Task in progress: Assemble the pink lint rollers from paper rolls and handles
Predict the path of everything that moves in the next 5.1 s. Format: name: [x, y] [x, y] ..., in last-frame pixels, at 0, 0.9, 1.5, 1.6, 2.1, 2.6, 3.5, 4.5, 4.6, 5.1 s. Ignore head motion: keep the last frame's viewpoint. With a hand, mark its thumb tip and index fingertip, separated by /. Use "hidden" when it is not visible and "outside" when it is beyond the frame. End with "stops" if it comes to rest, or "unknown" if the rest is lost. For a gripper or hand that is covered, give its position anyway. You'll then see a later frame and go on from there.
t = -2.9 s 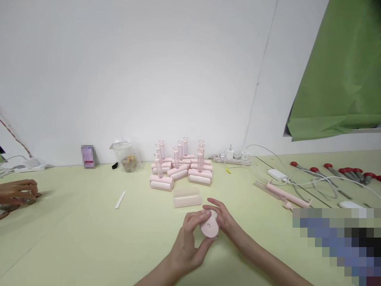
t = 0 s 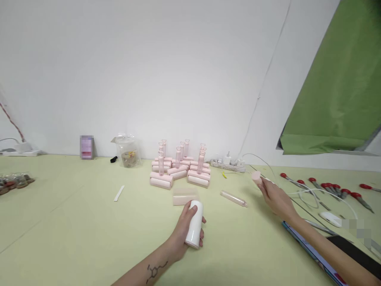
white paper roll: [194, 224] [194, 226] [196, 220] [197, 222] [199, 234] [199, 235] [207, 211] [206, 229] stops
pink roller housing: [262, 185] [204, 229] [201, 232] [202, 234] [204, 242] [206, 242] [216, 208] [207, 218] stops
translucent roller cover: [185, 197] [185, 197] [185, 197] [185, 197] [185, 197] [185, 197] [183, 197] [206, 236] stops
left hand: [196, 205]/[198, 203] [190, 208]/[187, 202] [208, 244]/[201, 207] [207, 248]/[204, 214] [205, 255]/[211, 226] [201, 253]/[211, 222] [186, 199]/[179, 182] [197, 240]/[197, 214] [197, 240]/[198, 211] [196, 240]/[196, 214]
right hand: [258, 185]/[256, 183] [203, 208]/[196, 204] [213, 224]/[206, 219] [214, 229]/[206, 223] [216, 242]/[218, 243] [215, 242]/[216, 241] [216, 208]/[211, 203] [211, 222]/[202, 214] [210, 222]/[202, 216] [225, 189]/[225, 187]

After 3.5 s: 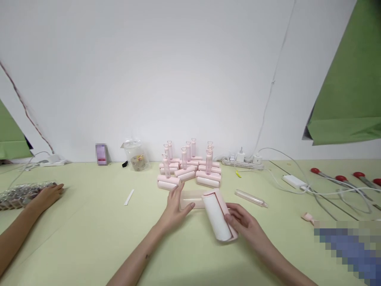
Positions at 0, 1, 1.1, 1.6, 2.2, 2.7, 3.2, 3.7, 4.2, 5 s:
white paper roll: [217, 217] [217, 237] [216, 237] [219, 237] [218, 236] [219, 245] [223, 251] [217, 249] [213, 259] [212, 253]
pink roller housing: [226, 215] [217, 226] [216, 225] [219, 225] [218, 225] [215, 234] [217, 243] [212, 236] [213, 244] [213, 242]
translucent roller cover: [192, 200] [218, 244] [218, 244] [220, 243] [219, 241] [222, 248] [220, 249] [218, 251] [214, 262] [214, 261]
clear pink tube handle: [250, 198] [250, 198] [250, 198] [242, 198] [218, 205] [222, 217] [223, 222] [215, 219] [214, 223] [216, 219]
left hand: [193, 204]/[186, 185] [208, 249]/[207, 220] [208, 250]/[207, 216] [207, 249]/[206, 219] [208, 248]/[206, 219] [218, 258]/[202, 240] [231, 273]/[209, 251] [208, 261]/[201, 244] [213, 249]/[197, 193] [232, 221]/[222, 224]
right hand: [227, 215]/[222, 208] [221, 231]/[212, 221] [221, 230]/[212, 223] [236, 192]/[238, 190] [214, 208]/[221, 205] [219, 209]/[226, 210] [217, 213]/[222, 213] [217, 222]/[219, 203] [298, 218]/[312, 215] [223, 206]/[209, 204]

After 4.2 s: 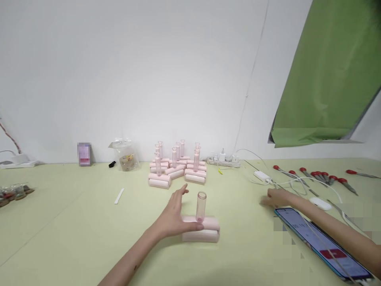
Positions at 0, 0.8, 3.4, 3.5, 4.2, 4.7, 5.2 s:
white paper roll: [201, 234] [200, 229] hidden hidden [199, 226] [151, 201] [160, 191]
pink roller housing: [201, 223] [201, 221] [184, 217] [183, 217] [199, 218] [151, 194] [160, 185]
translucent roller cover: [201, 239] [200, 234] hidden hidden [199, 230] [151, 205] [159, 194]
clear pink tube handle: [201, 207] [202, 202] hidden hidden [195, 203] [148, 180] [157, 173]
pink heart-loop cap: hidden hidden [207, 199] [206, 199] [195, 191] [146, 170] [157, 163]
left hand: [201, 226]/[187, 185] [215, 203]/[207, 207] unknown
right hand: [262, 201]/[271, 197] [208, 190]/[198, 190] unknown

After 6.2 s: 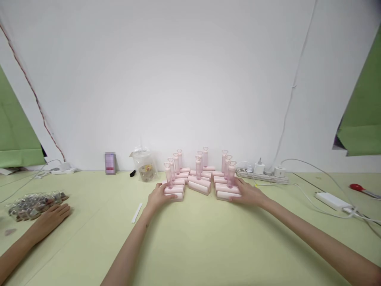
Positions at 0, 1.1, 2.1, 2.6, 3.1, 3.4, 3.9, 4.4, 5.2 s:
white paper roll: [174, 196] [172, 190] [172, 189] [174, 191] [175, 190] [175, 190] [175, 191] [176, 190] [184, 191]
pink roller housing: [174, 190] [173, 184] [172, 183] [174, 184] [175, 184] [175, 185] [174, 184] [176, 184] [184, 186]
translucent roller cover: [174, 199] [172, 193] [172, 193] [174, 194] [175, 194] [175, 193] [175, 193] [176, 193] [184, 195]
clear pink tube handle: [169, 177] [172, 173] [172, 173] [174, 173] [174, 174] [174, 175] [174, 175] [176, 174] [184, 176]
pink heart-loop cap: [167, 167] [171, 163] [172, 162] [174, 163] [174, 164] [173, 165] [174, 165] [175, 165] [183, 165]
assembled pink lint roller: [229, 191] [229, 189] [229, 189] [229, 189] [229, 189] [224, 186] [221, 182] stops
assembled pink lint roller: [226, 182] [225, 180] [225, 180] [225, 179] [225, 179] [223, 177] [220, 173] stops
assembled pink lint roller: [224, 176] [224, 176] [224, 176] [224, 176] [223, 173] [222, 171] [218, 168] stops
left hand: [176, 196]/[171, 185] [175, 189]/[162, 179] [173, 188]/[166, 180] [174, 190]/[166, 182] [175, 190]/[166, 182] [175, 190]/[167, 183] [176, 190]/[168, 183] [175, 192]/[166, 184] [181, 194]/[174, 183]
right hand: [230, 197]/[229, 180] [216, 152]/[212, 146] unknown

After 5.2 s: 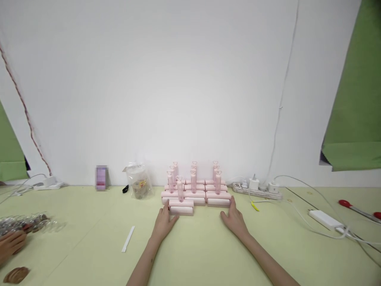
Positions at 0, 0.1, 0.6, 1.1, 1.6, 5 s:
left hand: [178, 214]/[171, 201] [178, 215]/[170, 201] [173, 207]/[171, 203] [175, 212]/[172, 204] [176, 212]/[173, 206] outside
right hand: [225, 211]/[232, 195] [225, 210]/[232, 195] [225, 210]/[232, 196] [226, 211]/[232, 197] [226, 210]/[231, 196] [192, 212]/[191, 199]

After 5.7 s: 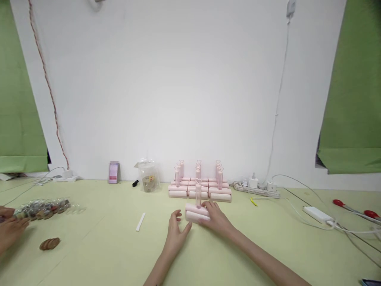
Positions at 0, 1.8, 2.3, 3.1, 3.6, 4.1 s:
white paper roll: [197, 217] [214, 261] [216, 262] [216, 274] [217, 281] [214, 284]
pink roller housing: [198, 210] [226, 270] [229, 270] [230, 285] outside outside
clear pink tube handle: [198, 196] outside outside outside outside outside
pink heart-loop cap: [198, 183] outside outside outside outside outside
clear-handled screwdriver: hidden outside outside [266, 265] [260, 259] [245, 263]
left hand: [188, 221]/[181, 212] [225, 256]/[224, 252] [226, 256]/[225, 253] [230, 261]/[224, 249] [230, 269]/[228, 254] [228, 270]/[226, 258]

